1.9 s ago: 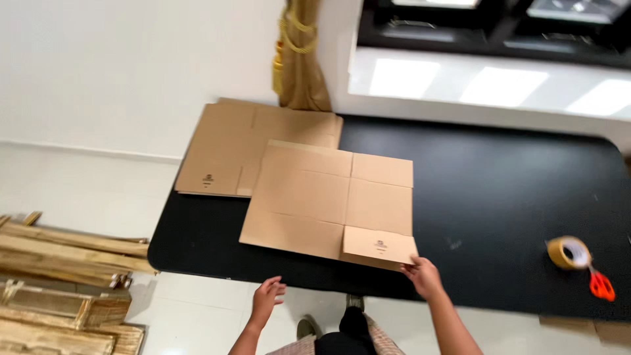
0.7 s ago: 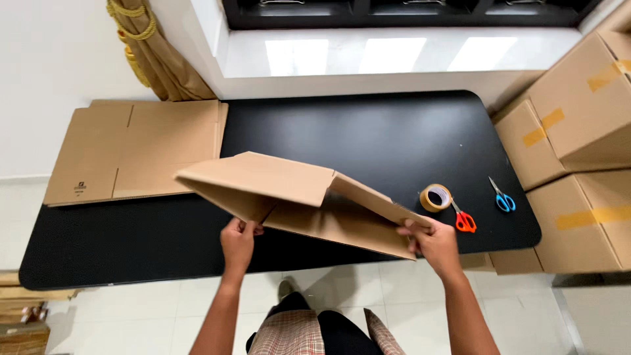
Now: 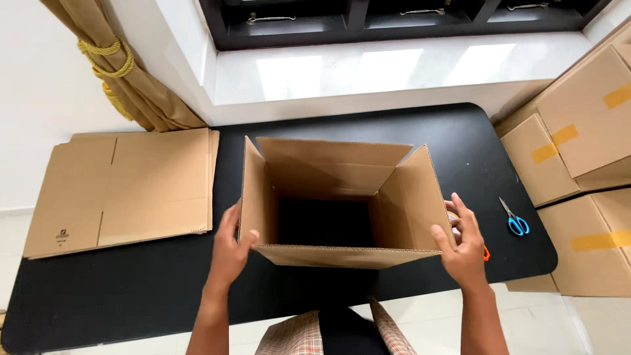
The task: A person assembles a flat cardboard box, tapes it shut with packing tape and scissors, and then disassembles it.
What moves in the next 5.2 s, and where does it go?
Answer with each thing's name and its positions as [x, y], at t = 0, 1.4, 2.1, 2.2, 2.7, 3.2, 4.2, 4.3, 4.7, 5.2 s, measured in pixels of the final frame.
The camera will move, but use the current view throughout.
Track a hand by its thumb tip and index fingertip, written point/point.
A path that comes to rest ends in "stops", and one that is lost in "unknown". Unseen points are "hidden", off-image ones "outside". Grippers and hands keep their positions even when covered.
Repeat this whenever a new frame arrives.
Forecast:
brown cardboard box: [340, 205] [368, 202] [356, 190] [357, 196] [356, 194] [356, 201] stops
roll of tan packing tape: [439, 225] [439, 225] [439, 225] [439, 225] [439, 225] [439, 225] [439, 225] [439, 225] [437, 229] [430, 172]
left hand: [256, 230]/[243, 196] [311, 248]/[279, 200] [283, 240]/[307, 217] [288, 256]/[306, 221] [302, 232]/[292, 220] [303, 226]/[290, 192] [337, 261]/[324, 204] [338, 263]/[324, 205] [331, 228]/[323, 203] [330, 232]/[313, 200]
right hand: [438, 227]/[456, 198] [449, 131]/[438, 136] [411, 164]/[410, 130] [401, 174]/[411, 134] [411, 161]/[420, 135] [407, 178]/[415, 152] [406, 159]/[404, 140] [436, 166]/[428, 166] [431, 227]/[421, 239] [425, 181]/[432, 177]

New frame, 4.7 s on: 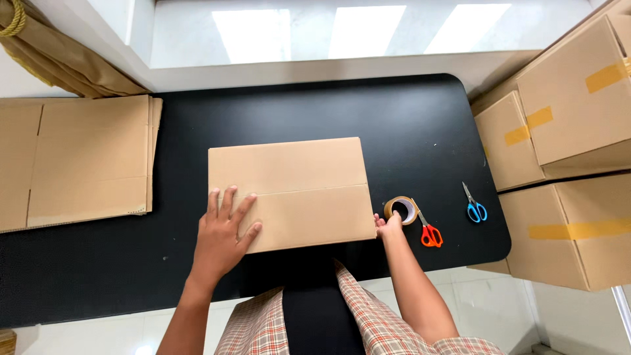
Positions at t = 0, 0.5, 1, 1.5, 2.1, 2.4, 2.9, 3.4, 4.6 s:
roll of tan packing tape: [400, 210] [378, 164] [294, 188] [281, 193] [275, 199] [257, 200] [237, 202] [239, 201] [212, 213]
left hand: [261, 224]/[255, 195] [260, 228]/[244, 192] [262, 185]/[269, 174] [277, 178]/[276, 182] [201, 191]/[207, 193] [202, 192]/[205, 198] [178, 192]/[182, 200] [201, 194]/[206, 197] [192, 180]/[203, 169]
right hand: [394, 208]/[385, 219] [374, 171]/[383, 166] [321, 189]/[329, 182] [313, 187]/[324, 179] [323, 183]/[309, 168] [312, 180]/[296, 166] [288, 176]/[275, 168] [282, 175]/[274, 169] [280, 187]/[265, 164]

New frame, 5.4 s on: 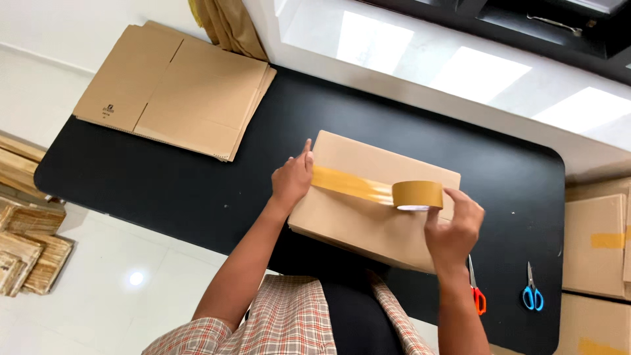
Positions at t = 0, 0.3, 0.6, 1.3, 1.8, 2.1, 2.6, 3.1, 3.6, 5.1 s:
brown cardboard box: [375, 200] [375, 201] [379, 202] [375, 201] [374, 199] [374, 199] [368, 197] [363, 196] [358, 193] [355, 194]
roll of tan packing tape: [417, 195] [417, 195] [411, 195] [413, 196] [412, 196] [409, 196] [427, 201] [442, 206] [467, 215] [463, 227]
left hand: [309, 155]/[309, 141] [311, 158]/[309, 145] [316, 156]/[313, 134] [312, 152]/[318, 151] [313, 154]/[306, 137] [338, 165]/[338, 141] [361, 167]/[360, 147] [370, 172]/[362, 150] [397, 181]/[399, 160] [321, 167]/[304, 152]
right hand: [436, 206]/[445, 188] [424, 213]/[440, 201] [424, 204]/[432, 199] [419, 210]/[430, 208] [420, 209]/[426, 197] [416, 208]/[425, 203] [441, 209]/[440, 220] [439, 215]/[460, 195] [485, 223]/[489, 205] [410, 220]/[413, 213]

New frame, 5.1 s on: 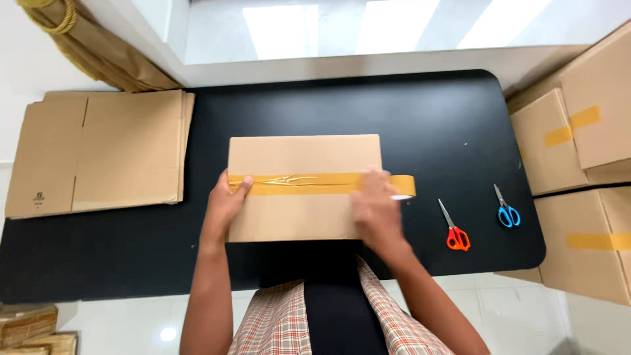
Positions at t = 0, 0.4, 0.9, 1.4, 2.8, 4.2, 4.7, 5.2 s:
roll of tan packing tape: [400, 186] [400, 186] [389, 190] [388, 194] [445, 143] [368, 144] [421, 190] [435, 197]
orange-handled scissors: [455, 232] [455, 232] [449, 229] [425, 234] [420, 235] [426, 242] stops
left hand: [251, 179]/[232, 169] [327, 182]/[331, 163] [401, 185]/[381, 184] [384, 197]/[381, 192] [414, 161]/[411, 154] [351, 164]/[356, 156] [409, 219]/[412, 207] [278, 199]/[282, 187]
right hand: [359, 194]/[361, 186] [424, 226]/[427, 223] [443, 244]/[452, 240] [417, 249]/[417, 243] [423, 243]/[424, 246] [403, 204]/[381, 172] [431, 197]/[434, 188] [426, 204]/[433, 201]

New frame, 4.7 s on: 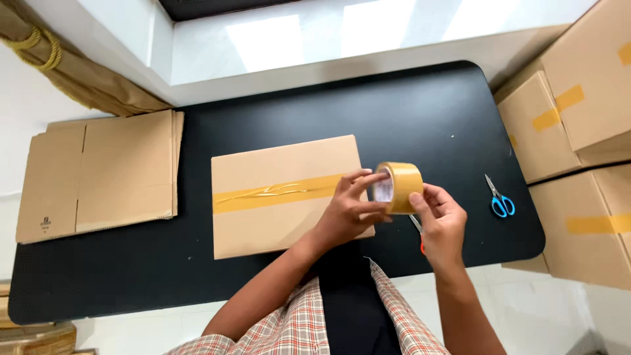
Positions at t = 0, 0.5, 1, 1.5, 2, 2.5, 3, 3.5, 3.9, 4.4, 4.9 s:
brown cardboard box: [291, 196] [285, 194] [285, 194] [286, 201] [282, 195] [274, 192] [277, 195] [278, 196] [276, 198] [287, 198] [294, 195]
roll of tan packing tape: [397, 188] [429, 194] [415, 204] stops
left hand: [390, 218]/[392, 207] [263, 208]/[267, 196] [241, 208]/[223, 189] [220, 201]/[248, 202] [241, 198]/[232, 182] [203, 211]/[192, 199] [230, 216]/[238, 206] [225, 248]/[230, 224] [249, 241]/[220, 217] [239, 228]/[214, 214] [244, 224]/[228, 191]
right hand: [411, 195]/[414, 185] [421, 201]/[429, 198] [343, 177]/[363, 169] [330, 193]/[333, 164] [365, 176]/[357, 172] [357, 184]/[365, 184] [347, 208]/[340, 200] [344, 165]/[344, 154] [336, 148]/[332, 145] [331, 182]/[343, 142] [340, 178]/[343, 166]

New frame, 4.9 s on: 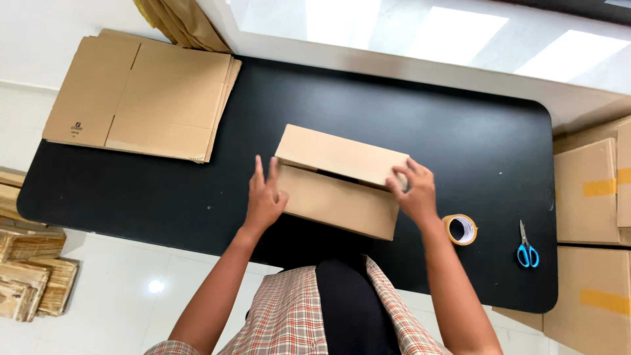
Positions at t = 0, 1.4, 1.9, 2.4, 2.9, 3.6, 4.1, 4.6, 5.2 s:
brown cardboard box: [340, 182] [346, 187] [346, 191] [346, 191] [346, 191] [346, 191] [346, 191] [346, 191] [352, 190]
roll of tan packing tape: [459, 229] [351, 181] [345, 182] [343, 181] [350, 186] [330, 185] [334, 186] [343, 188] [343, 182]
left hand: [280, 194]/[275, 158] [308, 201]/[303, 177] [330, 172]/[331, 174] [323, 171]/[324, 172] [275, 161]/[276, 162] [262, 162]/[257, 154] [272, 169]/[266, 160] [303, 178]/[301, 171] [321, 197]/[314, 161]
right hand: [388, 180]/[394, 168] [362, 186]/[368, 190] [357, 185]/[364, 183] [358, 186]/[362, 182] [370, 190]/[364, 172] [353, 179]/[347, 175] [351, 181]/[350, 176] [354, 184]/[352, 177] [361, 190]/[364, 161]

